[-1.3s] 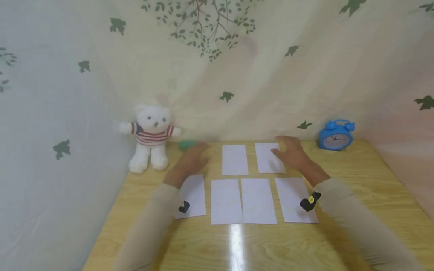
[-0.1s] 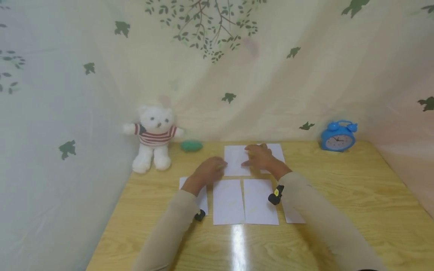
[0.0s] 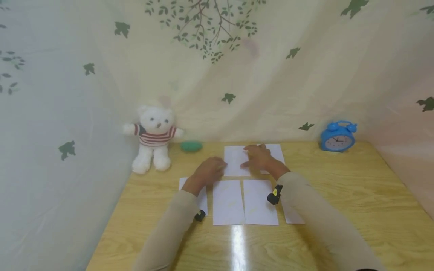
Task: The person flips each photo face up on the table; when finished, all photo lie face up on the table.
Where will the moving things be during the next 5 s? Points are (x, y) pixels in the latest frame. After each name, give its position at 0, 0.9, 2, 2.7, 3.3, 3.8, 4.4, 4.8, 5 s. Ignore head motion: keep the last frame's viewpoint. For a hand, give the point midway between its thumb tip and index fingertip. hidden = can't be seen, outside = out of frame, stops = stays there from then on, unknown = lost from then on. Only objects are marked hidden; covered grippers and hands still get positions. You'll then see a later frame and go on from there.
left hand: (225, 168) (226, 170) (226, 171) (226, 172) (232, 169) (237, 166) (236, 167) (232, 165) (231, 162)
right hand: (243, 156) (241, 154) (241, 145) (245, 142) (246, 143) (244, 143) stops

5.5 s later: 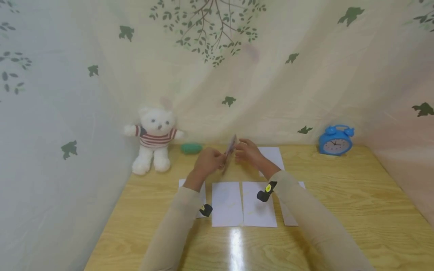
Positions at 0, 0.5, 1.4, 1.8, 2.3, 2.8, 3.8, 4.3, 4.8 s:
family portrait photo: (230, 154) (228, 159) (224, 161) (223, 161) (223, 161) stops
left hand: (225, 159) (220, 161) (213, 168) (212, 171) (216, 171) (213, 170) (247, 167) (250, 166) (249, 171)
right hand: (239, 142) (233, 150) (226, 163) (225, 162) (225, 162) (236, 155) (254, 157) (263, 152) (265, 153)

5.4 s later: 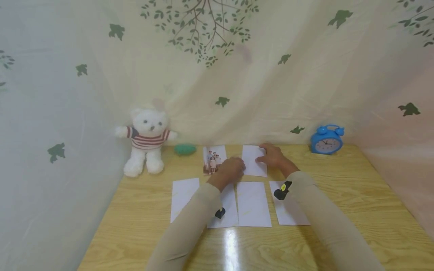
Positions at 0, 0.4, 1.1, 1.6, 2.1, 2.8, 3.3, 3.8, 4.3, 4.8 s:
sunset landscape photo: (254, 160) (255, 161) (256, 159) (254, 158) (253, 157) (253, 154) (253, 151) (250, 154) (249, 157) (248, 159)
left hand: (244, 170) (244, 171) (253, 169) (257, 172) (256, 172) (251, 169) (248, 165) (246, 163) (240, 165) (239, 169)
right hand: (259, 152) (261, 146) (265, 141) (263, 139) (263, 139) (265, 139) (261, 142) (257, 141) (250, 149) (246, 159)

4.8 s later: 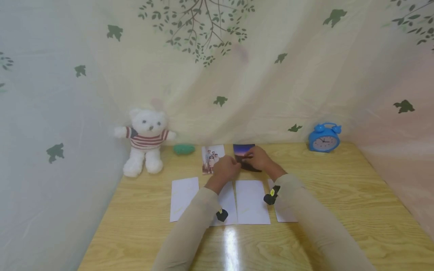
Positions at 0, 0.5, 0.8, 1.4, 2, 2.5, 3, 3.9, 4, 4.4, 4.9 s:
left hand: (238, 168) (238, 168) (238, 169) (232, 167) (213, 178) (191, 193) (178, 210) (177, 211) (176, 211) (177, 211) (187, 198)
right hand: (244, 158) (244, 159) (245, 158) (238, 157) (215, 175) (202, 186) (197, 189) (195, 187) (195, 188) (194, 177) (194, 178)

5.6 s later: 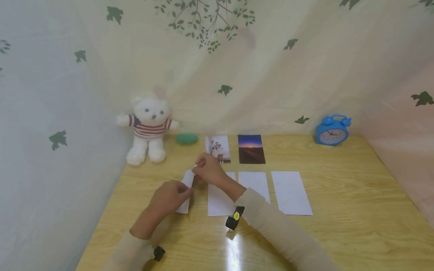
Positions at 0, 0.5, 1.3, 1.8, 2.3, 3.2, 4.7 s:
ramen bowl photo: (186, 188) (183, 185) (182, 188) (181, 193) (180, 194) (179, 195) (175, 193)
left hand: (192, 192) (183, 188) (172, 190) (169, 195) (165, 199) (164, 196) (209, 206)
right hand: (195, 167) (193, 166) (191, 172) (191, 182) (191, 187) (207, 176) (230, 179)

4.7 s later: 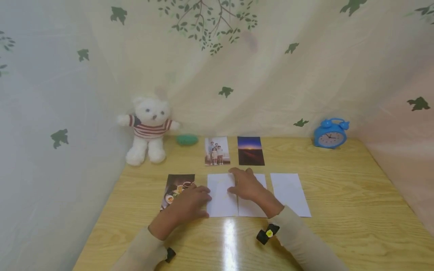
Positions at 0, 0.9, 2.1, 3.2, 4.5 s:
photo of group in dark suits: (222, 195) (221, 193) (219, 191) (217, 185) (215, 192)
left hand: (209, 207) (208, 207) (220, 201) (210, 195) (200, 201)
right hand: (229, 180) (229, 173) (228, 166) (224, 165) (221, 179)

